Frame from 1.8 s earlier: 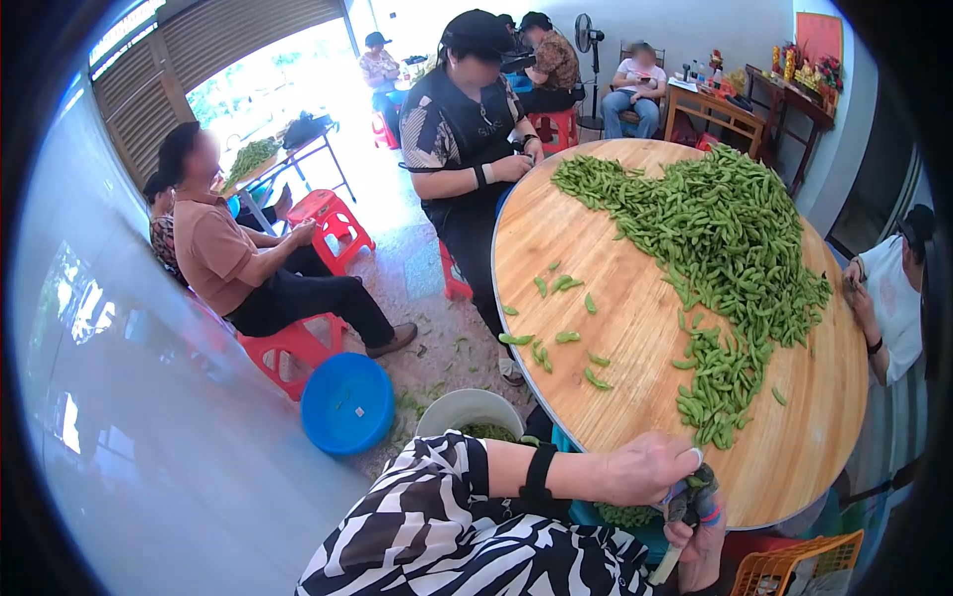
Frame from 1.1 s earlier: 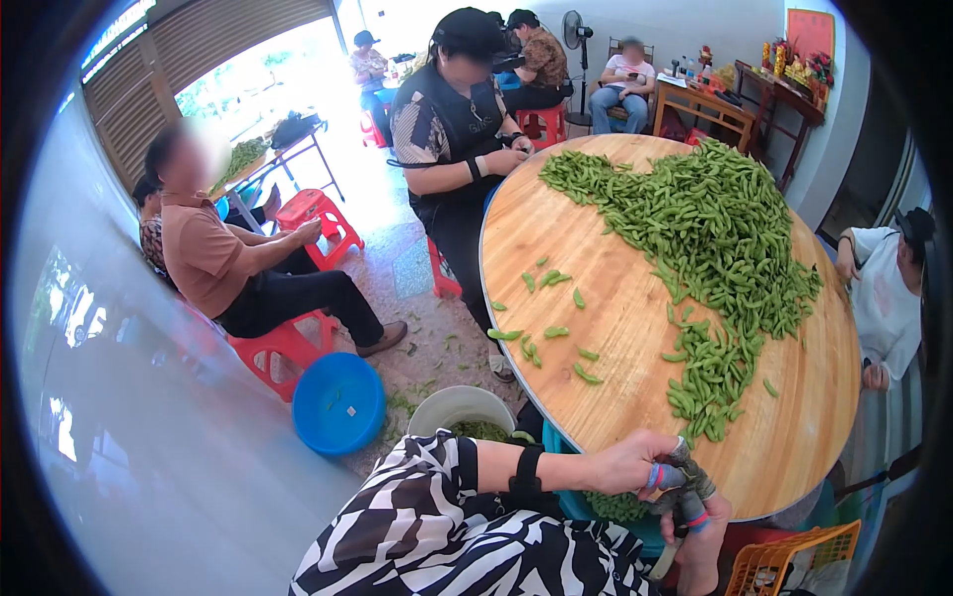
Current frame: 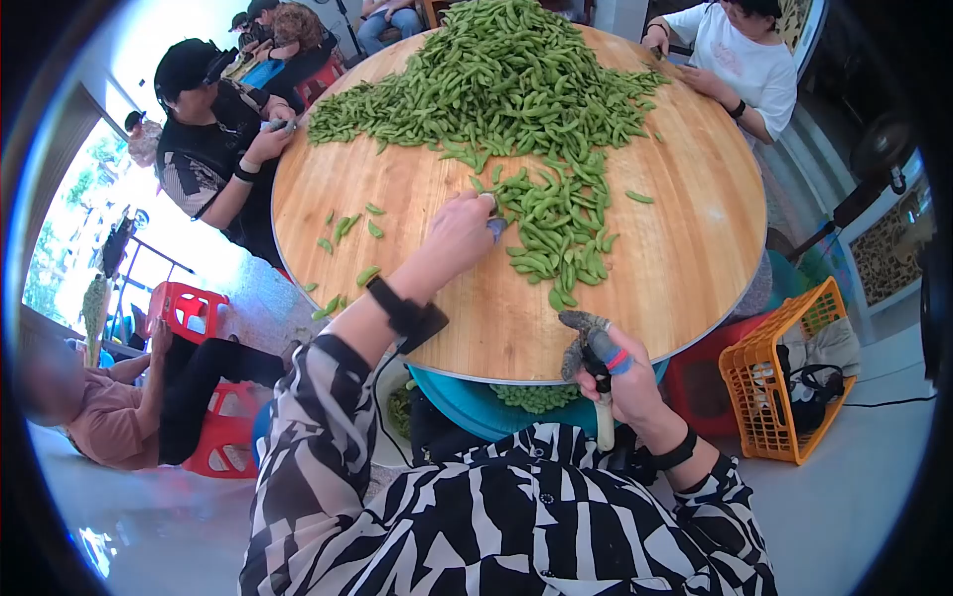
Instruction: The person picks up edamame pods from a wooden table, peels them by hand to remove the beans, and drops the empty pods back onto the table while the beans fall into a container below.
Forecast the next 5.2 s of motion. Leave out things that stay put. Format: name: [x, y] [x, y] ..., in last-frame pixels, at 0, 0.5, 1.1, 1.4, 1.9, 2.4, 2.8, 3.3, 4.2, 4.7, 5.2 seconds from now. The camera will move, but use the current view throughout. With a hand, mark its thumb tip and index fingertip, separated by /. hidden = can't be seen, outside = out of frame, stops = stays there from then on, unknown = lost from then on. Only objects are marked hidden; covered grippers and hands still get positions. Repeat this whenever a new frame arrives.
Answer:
small knife with cream handle: [603, 402] [590, 399] [587, 406] [596, 408] [595, 417] [594, 404] [586, 401] [584, 418] [597, 419] [604, 420] [595, 397]
green edamame pod: [493, 218] [553, 298] [553, 314] [563, 331] [559, 324] [558, 323] hidden hidden hidden hidden [365, 291]
green edamame pod: hidden hidden hidden hidden hidden hidden hidden hidden hidden [480, 173] [556, 309]
left hand: [490, 226]/[488, 214] [543, 315]/[539, 303] [545, 330]/[547, 310] [542, 341]/[545, 326] [540, 338]/[546, 317] [545, 335]/[543, 350] [539, 342]/[540, 360] [552, 372]/[556, 393] [383, 279]/[392, 256] [470, 188]/[473, 176] [542, 308]/[546, 312]
right hand: [595, 338]/[569, 323] [584, 320]/[557, 298] [574, 334]/[549, 314] [585, 337]/[555, 322] [586, 325]/[562, 328] [575, 337]/[561, 327] [548, 365]/[552, 344] [550, 372]/[557, 361] [553, 387]/[543, 368] [576, 364]/[553, 344] [587, 328]/[562, 300]

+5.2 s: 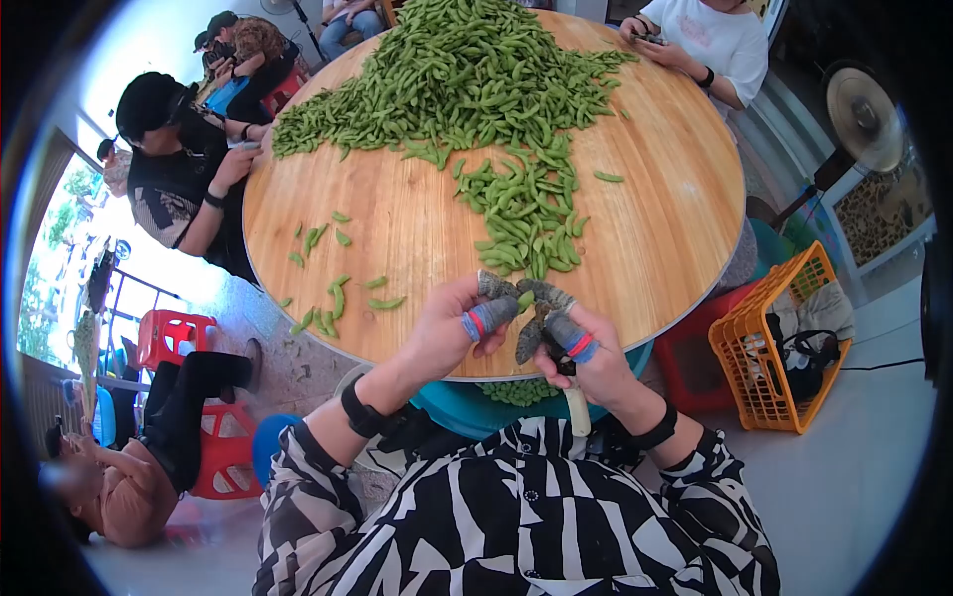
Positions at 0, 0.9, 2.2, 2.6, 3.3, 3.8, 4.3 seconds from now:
small knife with cream handle: [573, 389] [579, 397] [585, 400] [582, 406] [576, 417] [568, 397] [572, 404]
green edamame pod: [524, 301] [527, 317] hidden hidden hidden hidden [534, 348]
left hand: [509, 301]/[514, 305] [506, 317]/[515, 304] [521, 347]/[517, 366] [498, 396]/[505, 389] [505, 383]/[497, 366] [494, 370]/[511, 335] [508, 367]/[518, 349]
right hand: [558, 318]/[530, 291] [552, 330]/[525, 309] [537, 361]/[540, 347] [538, 386]/[538, 372] [544, 355]/[536, 357] [536, 340]/[529, 344] [536, 360]/[530, 353]

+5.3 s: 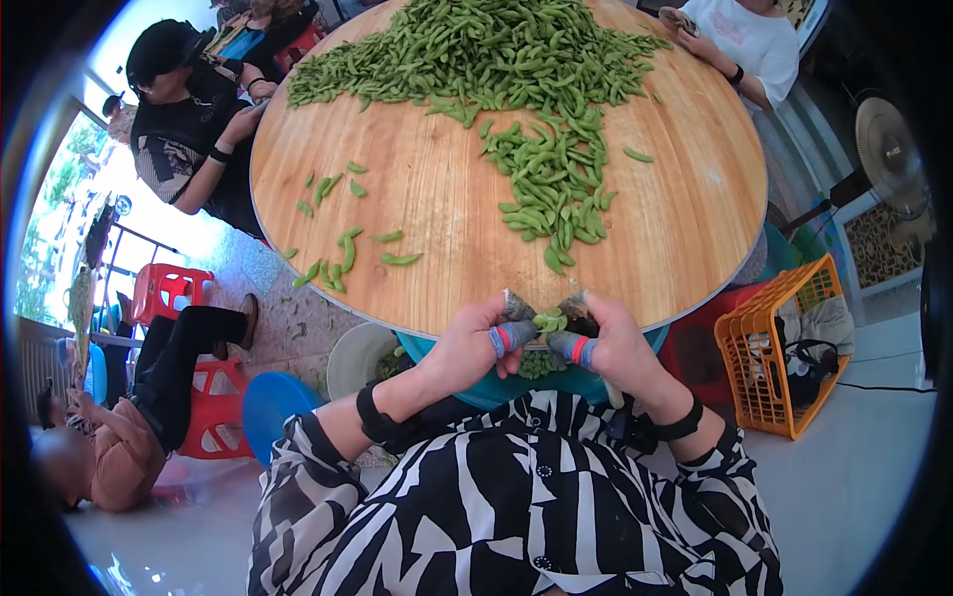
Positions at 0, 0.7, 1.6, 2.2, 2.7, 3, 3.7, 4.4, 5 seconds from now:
small knife with cream handle: [610, 387] hidden hidden [632, 374] [607, 395] [611, 392] [587, 378] [600, 390] [597, 388]
green edamame pod: [548, 322] hidden hidden [467, 249] hidden hidden hidden hidden hidden
green edamame pod: hidden hidden hidden hidden hidden [535, 225] [551, 265] [561, 289] [555, 273]
left hand: [528, 330]/[528, 334] [522, 348]/[526, 333] [527, 342]/[523, 329] [446, 271]/[453, 249] [422, 234]/[428, 216] [527, 229]/[522, 214] [540, 288]/[536, 253] [533, 298]/[536, 268] [539, 286]/[540, 272]
right hand: [555, 338]/[558, 325] [546, 347]/[557, 340] [549, 348]/[565, 338] [654, 283]/[618, 287] [616, 311]/[589, 313] [616, 310]/[587, 314] [582, 291]/[550, 290] [587, 301]/[554, 284] [588, 284]/[563, 290]

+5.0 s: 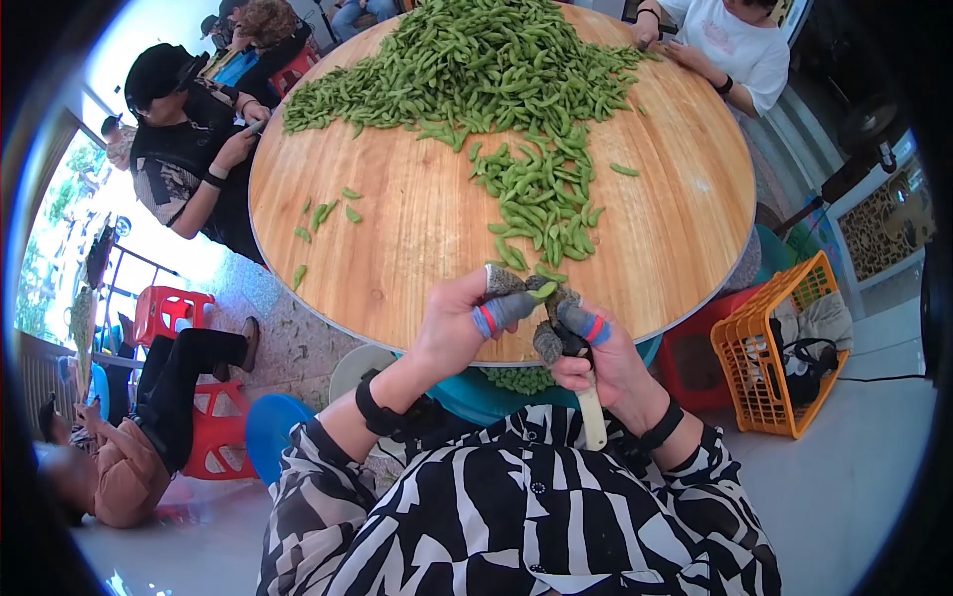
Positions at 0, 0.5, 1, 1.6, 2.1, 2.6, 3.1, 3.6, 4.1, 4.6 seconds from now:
small knife with cream handle: [588, 399] [598, 382] hidden hidden [586, 402] [600, 403] [597, 408] [601, 409] [605, 410] [591, 391]
green edamame pod: [542, 291] hidden hidden hidden hidden [546, 352] [539, 364] [480, 331] [424, 299] [377, 272]
left hand: [527, 303]/[527, 290] [529, 317]/[526, 327] [540, 362]/[542, 366] [510, 381]/[507, 367] [504, 370]/[514, 357] [525, 356]/[536, 342] [526, 366]/[536, 351] [519, 386]/[518, 376] [395, 272]/[412, 252] [478, 261]/[488, 248]
right hand: [575, 300]/[550, 306] [549, 325]/[551, 303] [559, 365]/[555, 347] [552, 375]/[547, 367] [571, 321]/[547, 350] [559, 349]/[547, 354] [544, 365]/[543, 369] [550, 395]/[564, 377] [564, 350]/[556, 348] [587, 310]/[551, 315]

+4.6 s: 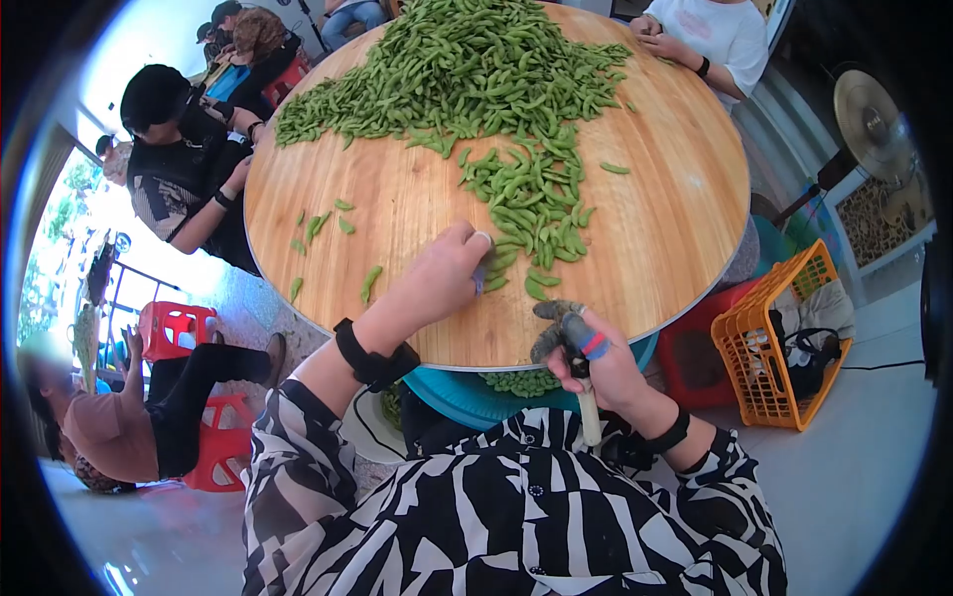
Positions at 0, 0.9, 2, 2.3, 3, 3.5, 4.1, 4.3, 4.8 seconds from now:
small knife with cream handle: [585, 393] [579, 388] [588, 397] [584, 398] hidden hidden [588, 419] [583, 406] [586, 408]
green edamame pod: [493, 262] [540, 282] [541, 298] [546, 293] [549, 348] [544, 376] [498, 331] [518, 324] [528, 331]
left hand: [469, 267]/[478, 254] [522, 296]/[534, 279] [522, 313]/[537, 282] [524, 316]/[532, 314] [539, 383]/[536, 372] [536, 406]/[521, 389] [505, 346]/[511, 328] [508, 343]/[514, 326] [521, 337]/[527, 323]
right hand: [578, 313]/[543, 319] [567, 307]/[536, 289] [575, 297]/[546, 303] [570, 305]/[541, 306] [547, 368]/[537, 336] [552, 371]/[539, 348] [544, 352]/[529, 332] [554, 340]/[529, 311] [552, 348]/[522, 322]

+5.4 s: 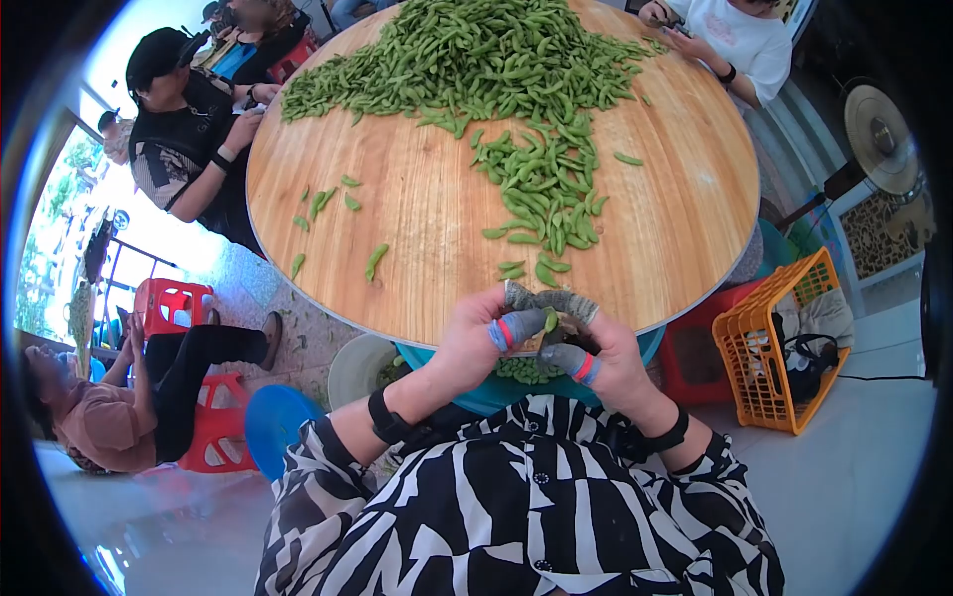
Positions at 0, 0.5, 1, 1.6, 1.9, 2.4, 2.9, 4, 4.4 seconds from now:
small knife with cream handle: hidden hidden hidden [593, 383] [585, 382] [573, 386] [580, 386] [615, 397] hidden
green edamame pod: [549, 320] [551, 336] [380, 288] stops
green edamame pod: hidden [509, 267] [509, 264] hidden hidden hidden [533, 286] [563, 321] [580, 337]
left hand: [539, 316]/[543, 309] [531, 346]/[532, 344] [468, 288]/[496, 269] [468, 281]/[476, 265] [476, 273]/[483, 248] [525, 301]/[531, 285] [527, 300]/[517, 266] [542, 315]/[540, 288] [569, 323]/[570, 296]
right hand: [551, 343]/[546, 297] [552, 346]/[552, 329] [566, 347]/[556, 329] [575, 313]/[548, 305] [570, 303]/[543, 296] [560, 307]/[539, 288] [561, 310]/[535, 277] [584, 338]/[556, 313] [582, 358]/[571, 314]

